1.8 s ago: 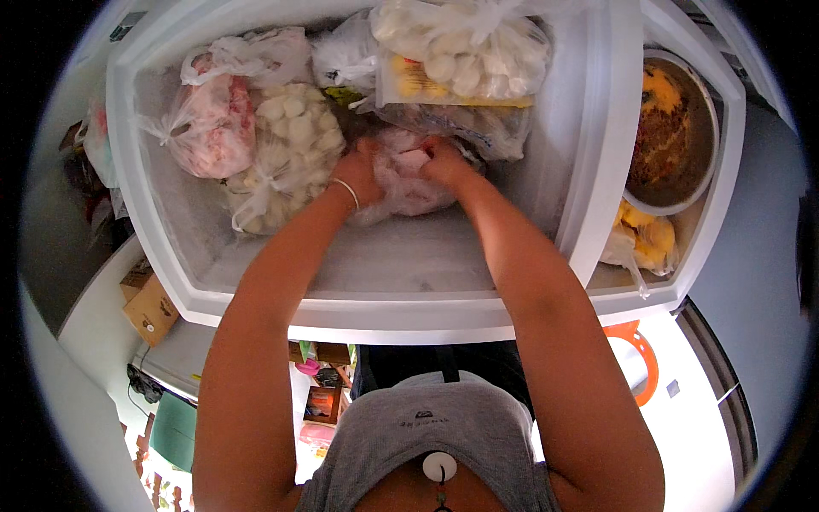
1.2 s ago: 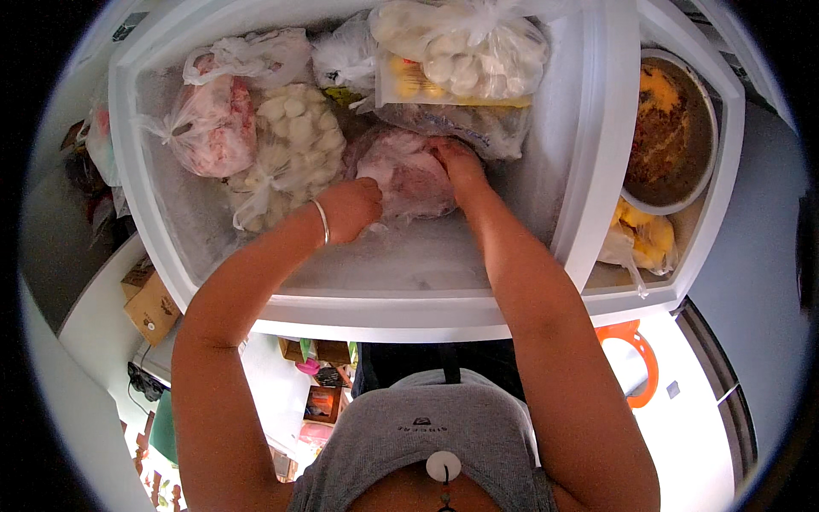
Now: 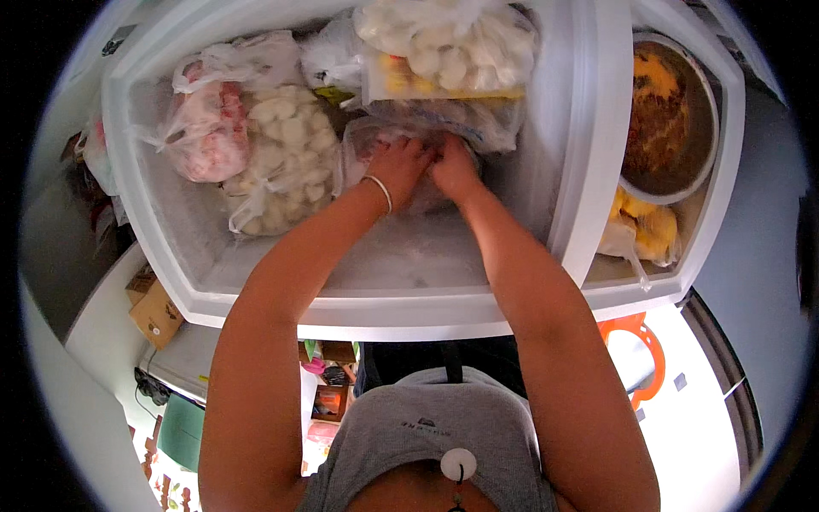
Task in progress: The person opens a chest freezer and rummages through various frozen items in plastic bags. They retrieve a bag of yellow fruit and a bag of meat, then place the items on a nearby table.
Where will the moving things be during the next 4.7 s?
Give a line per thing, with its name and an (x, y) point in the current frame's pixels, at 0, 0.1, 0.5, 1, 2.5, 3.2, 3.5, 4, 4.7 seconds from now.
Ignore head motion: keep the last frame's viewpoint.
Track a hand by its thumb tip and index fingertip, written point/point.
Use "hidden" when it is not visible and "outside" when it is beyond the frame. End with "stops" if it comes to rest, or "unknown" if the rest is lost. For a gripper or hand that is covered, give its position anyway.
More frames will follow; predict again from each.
small clear bag of pink meat: (407, 151) (411, 153) (412, 169) (388, 164) (378, 201) (317, 183) (334, 251) (377, 353) (341, 436)
large clear bag of frozen meat: (399, 164) (398, 163) (405, 171) (391, 171) (406, 152) (434, 159) stops
left hand: (407, 178)/(429, 152) (406, 179)/(430, 155) (389, 198)/(410, 171) (396, 199)/(409, 180) (371, 215)/(375, 183) (296, 190)/(304, 155) (312, 248)/(322, 196) (338, 373)/(337, 311) (305, 470)/(299, 428)
right hand: (429, 153)/(436, 136) (434, 148)/(434, 138) (442, 159)/(457, 139) (416, 161)/(431, 130) (451, 164)/(452, 149) (424, 197)/(436, 134) (437, 276)/(443, 163) (468, 360)/(465, 277) (446, 413)/(439, 346)

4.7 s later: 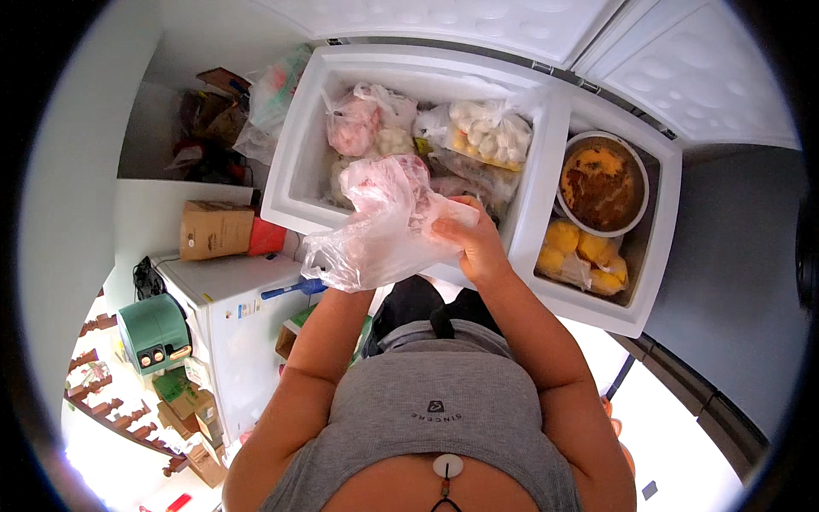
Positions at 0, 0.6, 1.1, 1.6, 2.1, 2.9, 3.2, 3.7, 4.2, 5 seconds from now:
small clear bag of pink meat: (384, 215) (345, 230) (380, 203) (423, 182) (412, 188) (406, 191) (407, 194) (413, 187) (395, 165) (488, 212)
left hand: (365, 201)/(379, 185) (315, 191)/(335, 179) (339, 192)/(357, 174) (381, 195)/(377, 179) (376, 199)/(372, 179) (380, 196)/(365, 185) (387, 193)/(381, 184) (374, 182)/(379, 174) (364, 168)/(362, 159) (481, 224)/(486, 203)
right hand: (439, 226)/(446, 203) (442, 249)/(439, 183) (464, 218)/(472, 175) (507, 163)/(500, 150) (513, 174)/(516, 156) (508, 193)/(511, 164) (482, 246)/(476, 236) (503, 217)/(528, 188) (467, 168)/(493, 132) (546, 182)/(533, 187)

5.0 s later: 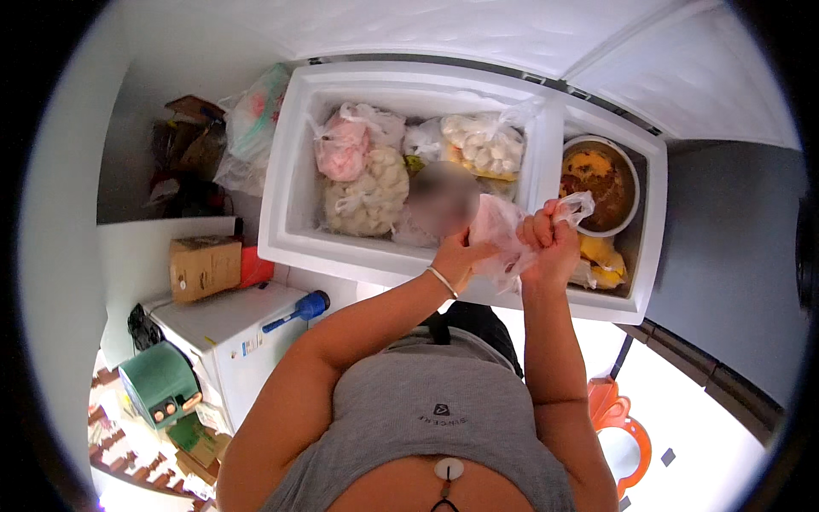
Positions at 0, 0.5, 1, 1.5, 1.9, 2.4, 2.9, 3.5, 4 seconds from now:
small clear bag of pink meat: (503, 237) (571, 285) (625, 346) (632, 336) (617, 290) (497, 282) (414, 396) outside outside
large white freezer lid: (429, 28) (429, 28) outside (439, 175) (414, 174) (382, 209) stops
left hand: (495, 247)/(494, 224) outside unknown
right hand: (560, 207)/(549, 213) (623, 292)/(618, 291) (668, 363)/(668, 361) (677, 348)/(678, 347) (673, 281)/(669, 283) (558, 226)/(553, 240) (415, 394)/(416, 408) outside outside

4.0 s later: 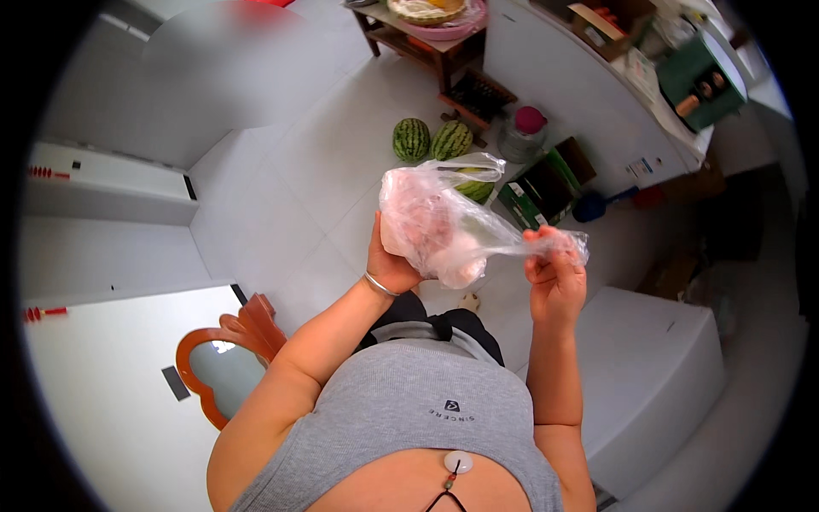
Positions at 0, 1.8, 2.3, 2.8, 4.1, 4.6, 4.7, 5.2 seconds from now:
small clear bag of pink meat: (429, 224) outside outside outside outside outside outside outside
left hand: (376, 201)/(430, 189) (267, 30)/(274, 34) outside/(287, 1) outside outside outside outside outside
right hand: (557, 246)/(550, 222) outside outside outside outside outside outside outside

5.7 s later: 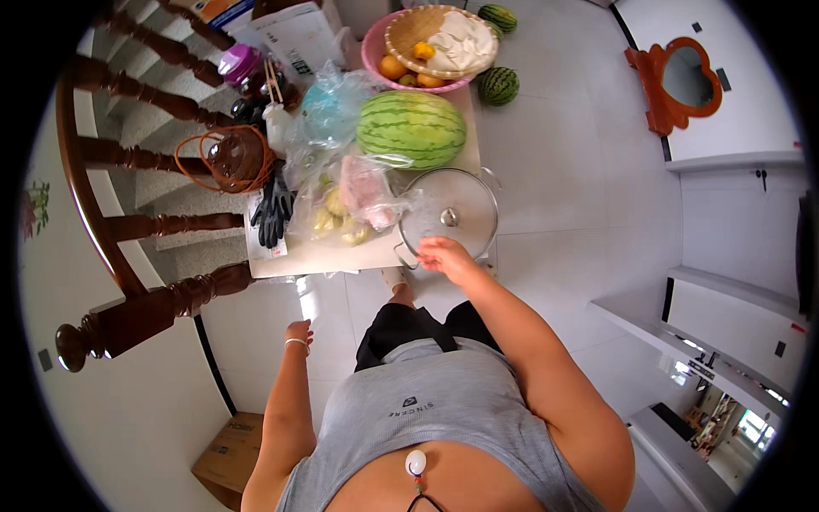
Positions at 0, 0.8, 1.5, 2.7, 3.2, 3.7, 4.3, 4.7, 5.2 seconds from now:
left hand: (309, 320)/(309, 323) (483, 193)/(475, 191) (576, 43)/(564, 36) outside unknown
right hand: (427, 248)/(423, 242) (646, 227)/(643, 228) (649, 219)/(650, 219) (630, 35)/(629, 37) outside outside outside outside outside

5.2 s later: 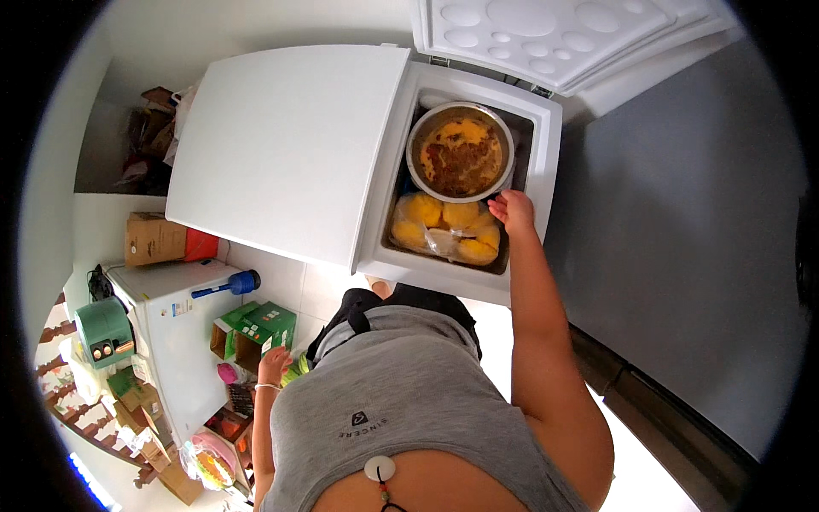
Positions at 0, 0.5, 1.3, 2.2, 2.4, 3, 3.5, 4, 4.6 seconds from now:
metal bowl of brown and orange food: (459, 152) (458, 152) (532, 130) (463, 151) stops
left hand: (285, 354)/(285, 348) (296, 388)/(295, 385) (295, 381)/(293, 377) (289, 384)/(290, 378) (292, 385)/(289, 376) (297, 376)/(298, 371) (273, 351)/(276, 351) (378, 418)/(373, 420) (426, 460)/(429, 458)
right hand: (504, 190)/(502, 191) (496, 171)/(498, 173) (573, 181)/(577, 183) (494, 180)/(502, 186) (493, 181)/(495, 184) (475, 232)/(478, 215) (444, 238)/(452, 224) (414, 230)/(411, 220) (315, 372)/(309, 366)

